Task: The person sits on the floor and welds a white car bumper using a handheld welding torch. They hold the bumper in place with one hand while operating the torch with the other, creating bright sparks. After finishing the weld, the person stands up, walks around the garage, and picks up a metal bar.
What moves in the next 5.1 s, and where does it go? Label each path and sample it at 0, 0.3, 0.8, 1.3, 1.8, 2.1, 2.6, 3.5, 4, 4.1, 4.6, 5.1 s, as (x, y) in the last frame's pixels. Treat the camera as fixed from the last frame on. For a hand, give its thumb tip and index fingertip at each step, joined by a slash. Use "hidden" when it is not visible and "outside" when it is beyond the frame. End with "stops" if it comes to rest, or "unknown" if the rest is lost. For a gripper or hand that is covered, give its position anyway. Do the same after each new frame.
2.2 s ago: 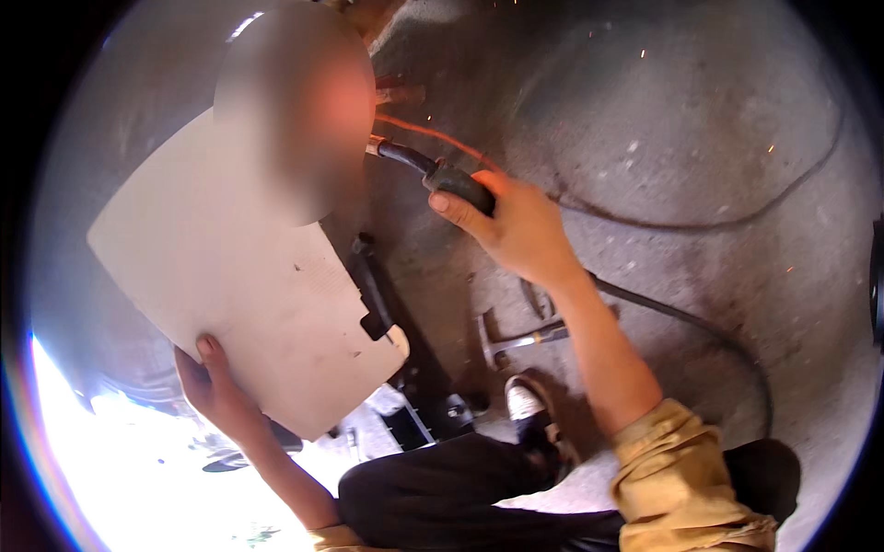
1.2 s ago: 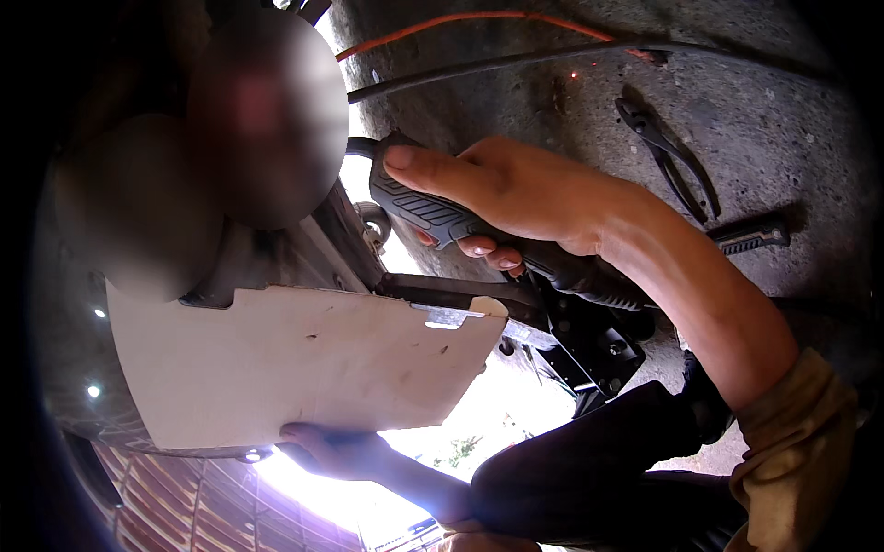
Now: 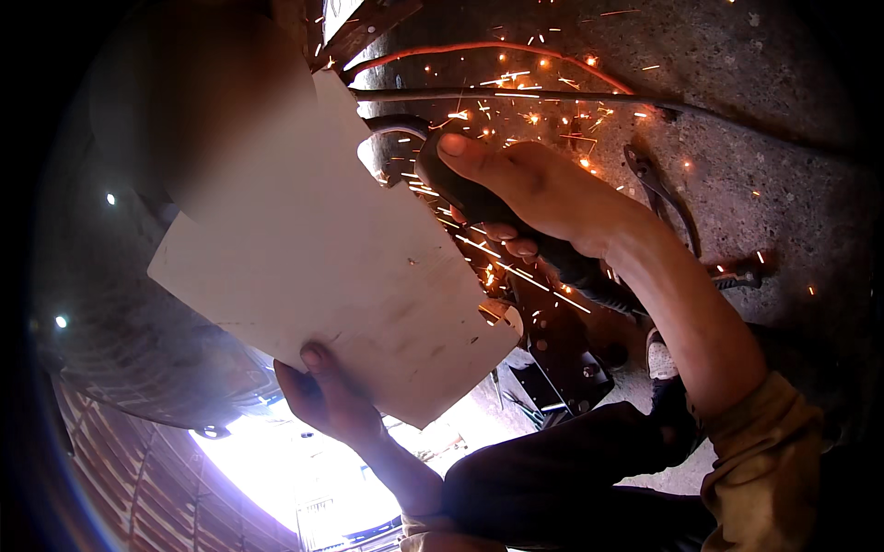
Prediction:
white notched plastic panel: (329, 262) (329, 264) (330, 262) (330, 260) (301, 315) (299, 311) (299, 316) (323, 289) (300, 320) stops
black welding torch: (467, 193) (463, 192) (466, 193) (459, 193) (474, 216) (466, 209) (470, 208) (463, 218) (467, 228) (468, 228) (460, 227) (459, 226)
left hand: (301, 351)/(292, 327) (302, 352)/(294, 327) (302, 345)/(293, 325) (300, 345)/(290, 327) (268, 392)/(252, 379) (269, 390)/(261, 377) (269, 392)/(269, 380) (291, 371)/(282, 353) (272, 392)/(265, 380) (270, 395)/(268, 383) (274, 392)/(275, 384) (280, 391)/(282, 388)
right hand: (444, 140)/(483, 224) (442, 139)/(482, 229) (443, 142)/(488, 227) (436, 151)/(482, 228) (459, 175)/(494, 252) (449, 174)/(487, 247) (455, 163)/(484, 248) (440, 171)/(484, 256) (446, 183)/(491, 266) (454, 185)/(477, 257) (444, 184)/(467, 263) (443, 184)/(470, 263)

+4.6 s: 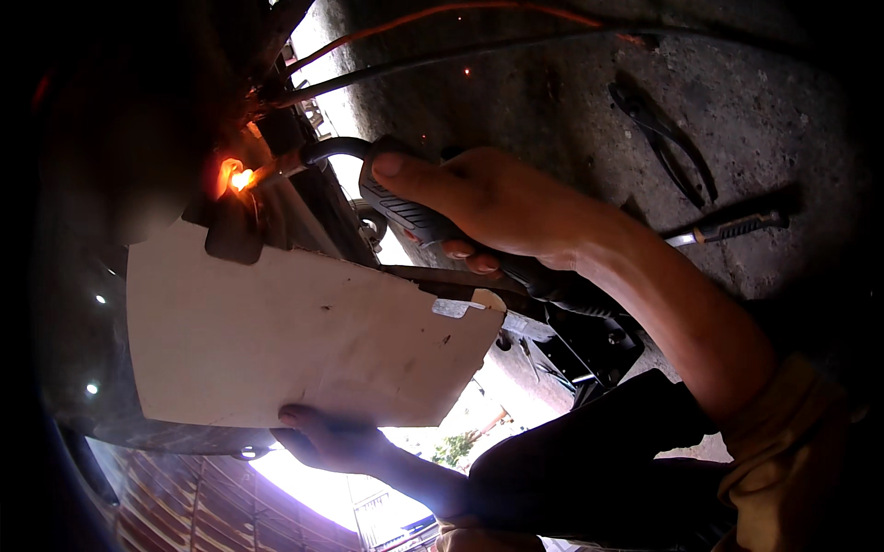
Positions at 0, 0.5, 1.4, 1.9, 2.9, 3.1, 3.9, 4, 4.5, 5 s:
white notched plastic panel: (294, 334) (296, 335) (310, 291) (292, 282) (300, 310) (305, 295) (299, 307) (298, 308) (292, 323) (304, 303)
left hand: (279, 412)/(284, 402) (284, 410)/(291, 405) (294, 386)/(284, 366) (281, 374)/(274, 367) (280, 396)/(276, 382) (285, 387)/(276, 372) (281, 397)/(269, 381) (281, 398)/(269, 382) (277, 411)/(271, 396) (288, 389)/(273, 376)
right hand: (380, 169)/(439, 248) (377, 169)/(442, 247) (379, 165)/(445, 244) (378, 165)/(442, 243) (376, 166)/(440, 243) (383, 171)/(436, 242) (375, 170)/(444, 249) (367, 174)/(458, 252) (384, 172)/(436, 246) (384, 173)/(443, 244)

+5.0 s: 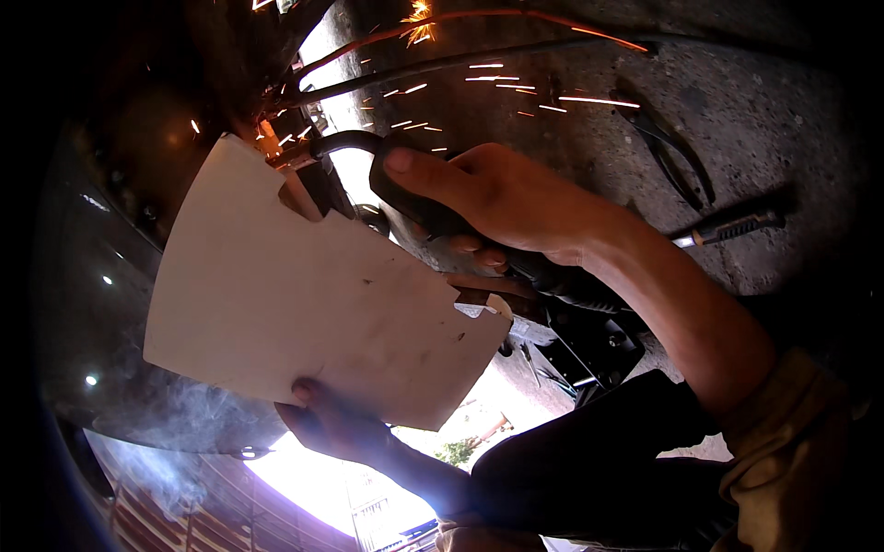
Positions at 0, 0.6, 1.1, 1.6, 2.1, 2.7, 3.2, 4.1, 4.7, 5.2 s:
white notched plastic panel: (309, 299) (300, 316) (297, 321) (315, 293) (311, 298) (293, 327) (314, 297) (302, 334) (327, 388) (327, 370)
black welding torch: (424, 208) (426, 204) (426, 204) (420, 207) (420, 207) (422, 205) (421, 203) (433, 214) (443, 265) (430, 254)
left hand: (291, 383)/(276, 371) (279, 397)/(269, 383) (279, 398)/(271, 387) (293, 379)/(277, 363) (288, 381)/(277, 372) (277, 403)/(267, 393) (288, 382)/(275, 369) (283, 410)/(275, 398) (309, 442)/(302, 429) (312, 429)/(299, 418)
right hand: (393, 170)/(447, 240) (393, 155)/(456, 236) (394, 162)/(438, 239) (385, 169)/(440, 243) (387, 168)/(433, 237) (390, 160)/(445, 239) (390, 159)/(441, 236) (408, 173)/(430, 238) (421, 228)/(453, 289) (405, 211)/(451, 278)

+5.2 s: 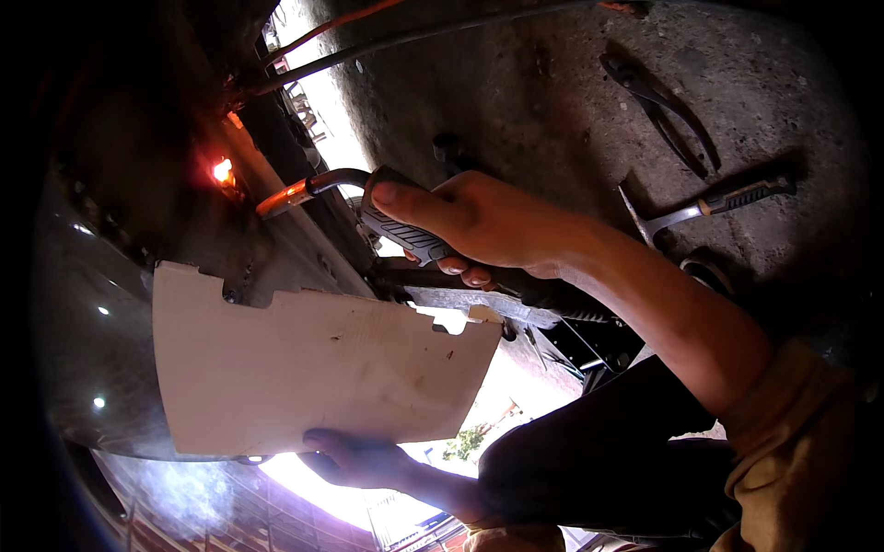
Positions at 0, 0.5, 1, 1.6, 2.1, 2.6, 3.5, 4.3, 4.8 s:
white notched plastic panel: (318, 368) (313, 315) (304, 301) (298, 292) (293, 287) (293, 286) (287, 338) (295, 302) (296, 301)
left hand: (305, 433)/(293, 420) (293, 394)/(281, 384) (285, 382)/(272, 375) (281, 380)/(267, 369) (276, 377)/(263, 366) (278, 377)/(262, 370) (269, 423)/(258, 411) (279, 390)/(264, 380) (278, 387)/(262, 380)

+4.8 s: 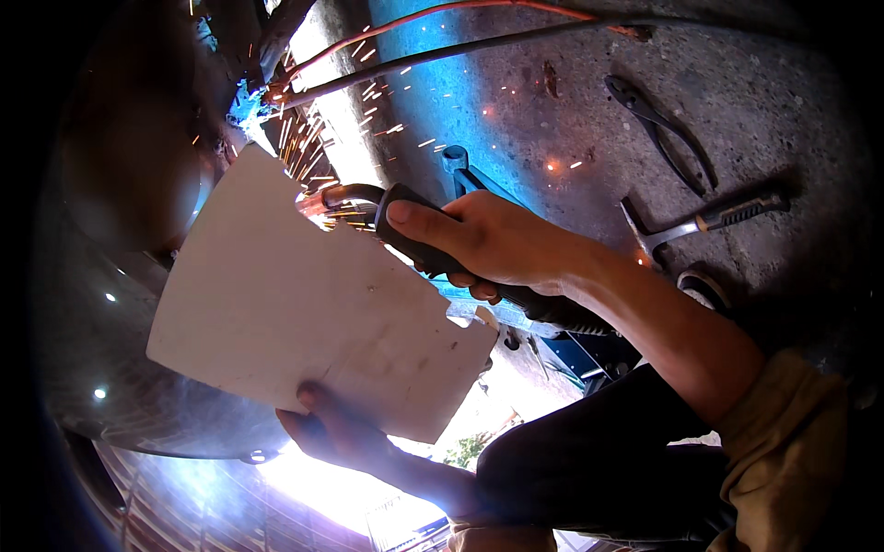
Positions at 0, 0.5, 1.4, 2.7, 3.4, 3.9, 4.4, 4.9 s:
white notched plastic panel: (312, 306) (303, 342) (315, 316) (312, 317) (308, 354) (312, 336) (303, 356) (310, 335)
left hand: (294, 387)/(276, 380) (282, 424)/(273, 414) (295, 397)/(277, 385) (299, 400)/(278, 391) (295, 432)/(285, 422) (298, 413)/(279, 405) (289, 437)/(277, 426) (293, 417)/(279, 406)
right hand: (391, 215)/(449, 279) (396, 210)/(457, 275) (385, 209)/(449, 275) (383, 218)/(454, 276) (402, 204)/(459, 270) (384, 204)/(458, 271) (405, 214)/(464, 278) (397, 209)/(467, 273)

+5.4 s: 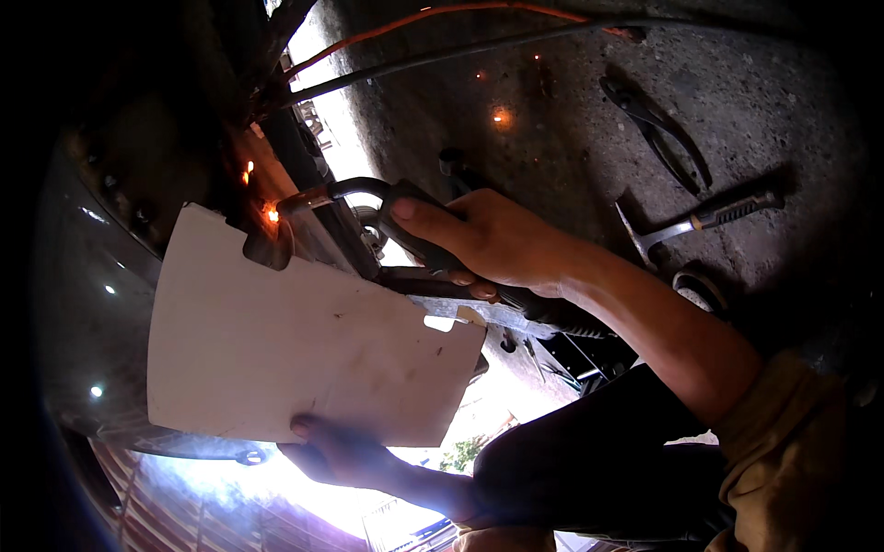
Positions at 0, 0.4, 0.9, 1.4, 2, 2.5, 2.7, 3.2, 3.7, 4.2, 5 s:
white notched plastic panel: (303, 339) (304, 337) (299, 338) (353, 317) (317, 353) (328, 344) (329, 333) (327, 331) (319, 341) (322, 335) (332, 319)
black welding torch: (430, 248) (423, 247) (433, 247) (514, 182) (433, 236) (417, 224) (416, 223) (422, 223) (441, 233) (428, 230) (428, 228)
left hand: (289, 422)/(274, 414) (292, 417)/(276, 408) (289, 423)/(274, 412) (327, 364)/(307, 356) (294, 437)/(284, 418) (304, 426)/(292, 409) (305, 415)/(293, 397) (308, 411)/(291, 397) (301, 423)/(283, 406) (301, 419)/(286, 401) (310, 403)/(294, 383)
right hand: (396, 210)/(457, 273) (389, 211)/(451, 274) (399, 214)/(459, 273) (496, 120)/(500, 200) (393, 218)/(480, 277) (379, 224)/(466, 274) (379, 223)/(469, 277) (384, 219)/(468, 276) (405, 245)/(466, 282) (391, 244)/(458, 280) (388, 237)/(455, 273)

